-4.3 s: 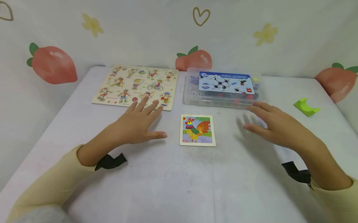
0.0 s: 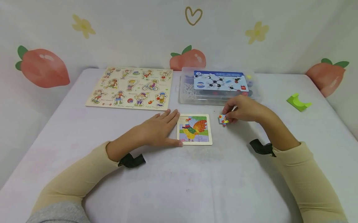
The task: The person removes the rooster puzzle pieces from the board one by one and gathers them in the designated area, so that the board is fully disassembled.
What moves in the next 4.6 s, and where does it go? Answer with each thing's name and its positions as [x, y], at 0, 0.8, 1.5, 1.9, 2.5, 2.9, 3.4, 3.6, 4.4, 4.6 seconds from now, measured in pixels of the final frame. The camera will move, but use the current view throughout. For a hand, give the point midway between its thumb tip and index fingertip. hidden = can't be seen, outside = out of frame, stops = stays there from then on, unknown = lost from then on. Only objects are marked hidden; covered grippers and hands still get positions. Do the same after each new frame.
blue sky puzzle piece: [195, 120] [195, 120] [194, 120] [193, 120] [193, 120] [193, 119] [199, 119] [208, 118] [236, 118] [239, 120]
right hand: [224, 118] [225, 116] [194, 121] [192, 123] [191, 121] [194, 115] [201, 116] [210, 115] [237, 115] [240, 117]

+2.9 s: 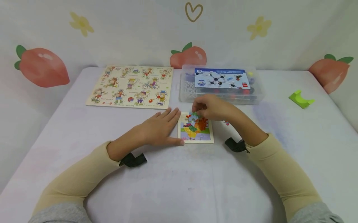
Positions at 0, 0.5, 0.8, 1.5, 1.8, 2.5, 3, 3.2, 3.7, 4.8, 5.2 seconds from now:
blue sky puzzle piece: [194, 118] [200, 117] [209, 117] [237, 116] [240, 119] [247, 119] stops
right hand: [195, 114] [203, 114] [211, 114] [239, 113] [242, 116] [248, 115] [243, 115] [222, 118] [202, 124] [203, 117] [202, 116]

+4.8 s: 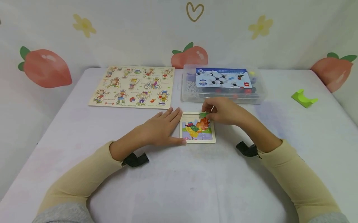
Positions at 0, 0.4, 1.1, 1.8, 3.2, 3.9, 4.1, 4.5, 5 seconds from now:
green and red tail corner puzzle piece: [204, 118] [205, 117] [212, 118] [232, 119] [266, 119] stops
right hand: [204, 116] [204, 116] [214, 115] [233, 115] [268, 115] [265, 115] [258, 113] [219, 121] [189, 128]

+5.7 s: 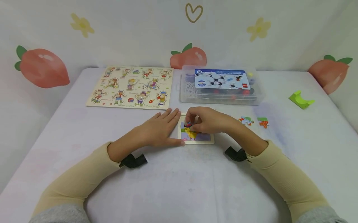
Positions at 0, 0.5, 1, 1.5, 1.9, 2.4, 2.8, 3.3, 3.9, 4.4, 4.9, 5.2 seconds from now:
rooster chest puzzle piece: [186, 127] [186, 127] [187, 127] [198, 126] [217, 125] [230, 134] stops
right hand: [188, 127] [188, 125] [188, 124] [201, 122] [219, 122] [232, 131] [232, 131] [225, 126] [196, 128] [194, 128] [194, 123] [195, 121]

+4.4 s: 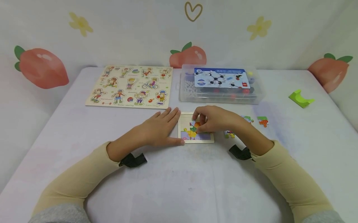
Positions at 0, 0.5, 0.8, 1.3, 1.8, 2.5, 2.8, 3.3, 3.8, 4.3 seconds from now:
rooster body center puzzle piece: [194, 127] [194, 126] [194, 126] [194, 125] [194, 125] [195, 125] [194, 127] [199, 120] [205, 117] [219, 120]
right hand: [194, 127] [194, 123] [195, 121] [195, 121] [194, 122] [196, 122] [193, 130] [198, 119] [203, 114] [218, 117]

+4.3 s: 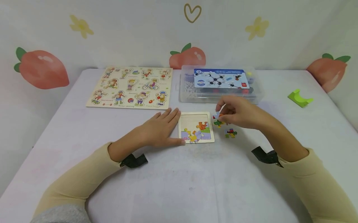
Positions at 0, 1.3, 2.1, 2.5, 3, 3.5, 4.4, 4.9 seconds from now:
rooster body center puzzle piece: [219, 120] [247, 131] stops
orange tail and grass puzzle piece: [204, 126] [204, 126] [204, 126] [202, 126] [203, 125] [203, 125] [213, 121] [231, 125]
right hand: [218, 117] [247, 129] [233, 126] [205, 128] [205, 128] [208, 125] [215, 120] [234, 123]

